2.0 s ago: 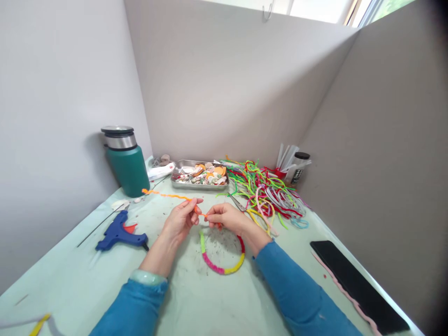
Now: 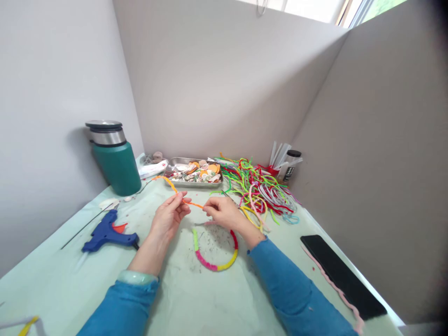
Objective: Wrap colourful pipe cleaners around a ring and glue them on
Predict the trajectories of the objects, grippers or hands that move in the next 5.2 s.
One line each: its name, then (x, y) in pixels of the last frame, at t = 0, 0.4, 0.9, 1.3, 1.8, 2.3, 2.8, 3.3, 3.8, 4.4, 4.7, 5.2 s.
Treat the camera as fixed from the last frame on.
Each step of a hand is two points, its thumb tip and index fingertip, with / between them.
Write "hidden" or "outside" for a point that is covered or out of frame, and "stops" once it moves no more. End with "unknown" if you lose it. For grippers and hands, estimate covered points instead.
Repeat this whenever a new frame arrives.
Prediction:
orange pipe cleaner: (176, 191) (182, 191) (219, 164) (226, 191) (220, 192) stops
orange pipe cleaner: hidden hidden hidden hidden hidden (239, 163) (246, 148) (250, 152) (255, 156) (199, 204) (200, 222) (204, 218)
bunch of green and red pipe cleaners: hidden hidden hidden hidden (245, 167) (243, 169) (261, 154) (255, 165) (249, 177) hidden hidden hidden
left hand: (184, 195)/(186, 193) (190, 197)/(193, 195) (192, 199)/(195, 198) (196, 201)/(198, 202) (198, 203)/(200, 205) (198, 202)/(200, 206) (198, 203)/(199, 205) (198, 204)/(199, 207) (197, 204)/(198, 207) (197, 203)/(200, 204) (202, 211)/(204, 209) (203, 211)/(204, 208)
right hand: (206, 210)/(205, 215) (209, 207)/(208, 212) (236, 187)/(233, 189) (246, 194)/(246, 197) (251, 165)/(248, 166) (240, 167)/(242, 167) (261, 143)/(262, 142) unknown

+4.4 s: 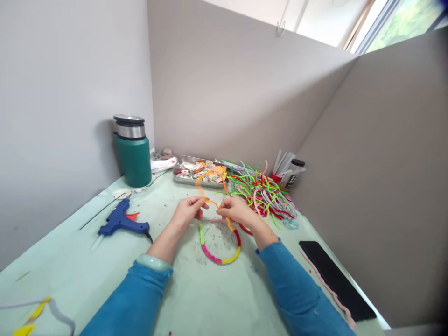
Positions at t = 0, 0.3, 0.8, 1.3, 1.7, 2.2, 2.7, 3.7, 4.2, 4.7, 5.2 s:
orange pipe cleaner: (209, 201) (208, 217) (212, 214) (205, 218) (206, 215) (203, 219) (208, 218) (198, 219) (200, 213) stops
scissors with red and yellow handles: (244, 225) (244, 225) (244, 225) (244, 225) (244, 225) (244, 225) (244, 214) (244, 203) (227, 212) stops
left hand: (208, 199)/(209, 200) (212, 207)/(212, 206) (213, 207)/(213, 205) (205, 198)/(209, 198) (198, 196)/(203, 193) (204, 196)/(207, 193) (205, 199)/(210, 195) (198, 193)/(199, 191) (198, 196)/(198, 192) (202, 198)/(203, 198) (202, 198)/(202, 198)
right hand: (219, 212)/(219, 214) (219, 225)/(220, 229) (215, 225)/(218, 231) (207, 227)/(213, 238) (209, 228)/(210, 228) (211, 228)/(210, 232) (250, 205)/(249, 204) (243, 204)/(240, 203) (220, 223)/(222, 206) (219, 220)/(222, 207) (219, 219)/(221, 208)

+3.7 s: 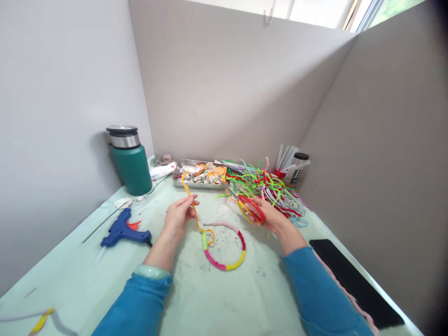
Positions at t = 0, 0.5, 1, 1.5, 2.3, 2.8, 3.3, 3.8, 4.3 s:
scissors with red and yellow handles: (245, 204) (227, 215) stops
right hand: (244, 206)/(242, 205) (222, 227)/(223, 208) (220, 224)/(223, 210) (221, 223)/(222, 211) (224, 220)/(223, 211) (226, 221)/(225, 210) (226, 222)/(224, 212) stops

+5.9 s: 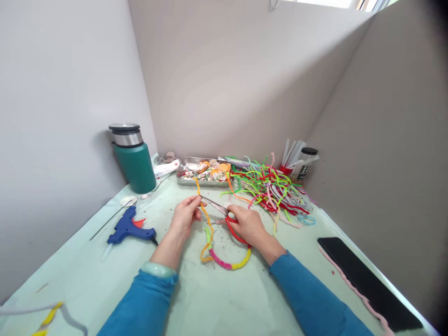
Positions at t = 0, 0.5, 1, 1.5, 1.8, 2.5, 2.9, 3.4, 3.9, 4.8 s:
scissors with red and yellow handles: (229, 216) (229, 214) (230, 214) (230, 214) (229, 214) (232, 213) (231, 213) (231, 214) (231, 214) (254, 209)
left hand: (203, 198)/(203, 199) (205, 200)/(201, 201) (206, 201)/(203, 195) (206, 202)/(203, 195) (206, 202)/(202, 196) (203, 201)/(202, 197) (204, 201)/(203, 196) (204, 201)/(202, 196) (204, 201)/(202, 195) (213, 204)/(212, 207)
right hand: (226, 220)/(228, 212) (225, 219)/(228, 209) (226, 218)/(229, 208) (225, 218)/(229, 210) (224, 219)/(229, 211) (227, 217)/(231, 207) (225, 219)/(230, 209) (224, 219)/(229, 211) (224, 218)/(230, 212) (224, 204)/(221, 203)

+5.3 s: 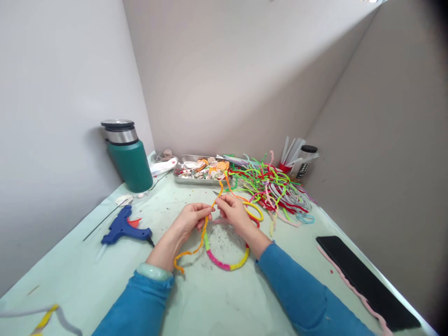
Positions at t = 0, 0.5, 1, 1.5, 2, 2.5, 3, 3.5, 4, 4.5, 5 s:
orange pipe cleaner: (206, 224) (206, 225) (213, 208) (214, 207) (220, 200) (234, 192) (239, 190) (238, 190) (238, 190) (238, 191) (243, 189)
left hand: (215, 209)/(214, 214) (217, 212)/(217, 216) (216, 210)/(217, 214) (213, 204)/(218, 214) (214, 208)/(216, 213) (218, 213)/(217, 213) (215, 209)/(217, 214) (210, 202)/(213, 207) (213, 207)/(210, 208) (212, 210)/(210, 219) (219, 213)/(217, 218)
right hand: (216, 201)/(218, 206) (216, 202)/(221, 208) (225, 195)/(226, 202) (228, 194)/(229, 204) (227, 194)/(227, 203) (225, 196)/(227, 205) (231, 192)/(230, 201) (220, 201)/(221, 205) (223, 199)/(225, 203) (226, 197)/(229, 204) (230, 195)/(233, 203)

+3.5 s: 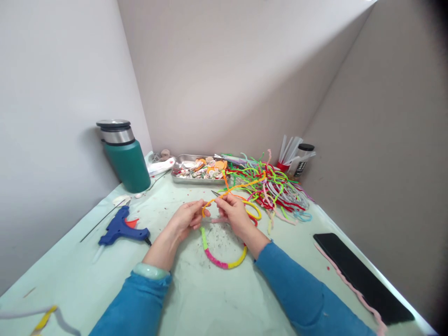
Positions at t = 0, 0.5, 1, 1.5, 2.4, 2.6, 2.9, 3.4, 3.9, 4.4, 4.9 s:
orange pipe cleaner: (235, 189) (235, 189) (235, 190) (240, 188) (251, 187) (242, 177) (245, 186) (233, 190) (226, 197) (218, 209) (204, 218)
left hand: (207, 201)/(210, 206) (210, 206)/(208, 207) (209, 210)/(208, 219) (216, 212)/(215, 217) (214, 213)/(211, 219) (214, 212)/(211, 218) (214, 211)/(209, 217) (216, 213)/(213, 220) (217, 216)/(215, 223) (216, 215)/(215, 223) (211, 215)/(208, 223)
right hand: (217, 200)/(218, 204) (221, 198)/(223, 203) (223, 196)/(226, 203) (227, 194)/(231, 202) (213, 210)/(215, 210) (212, 208)/(214, 210) (213, 204)/(213, 204) (214, 200)/(214, 207) (226, 192)/(222, 197) (223, 194)/(218, 200) (219, 197)/(219, 204)

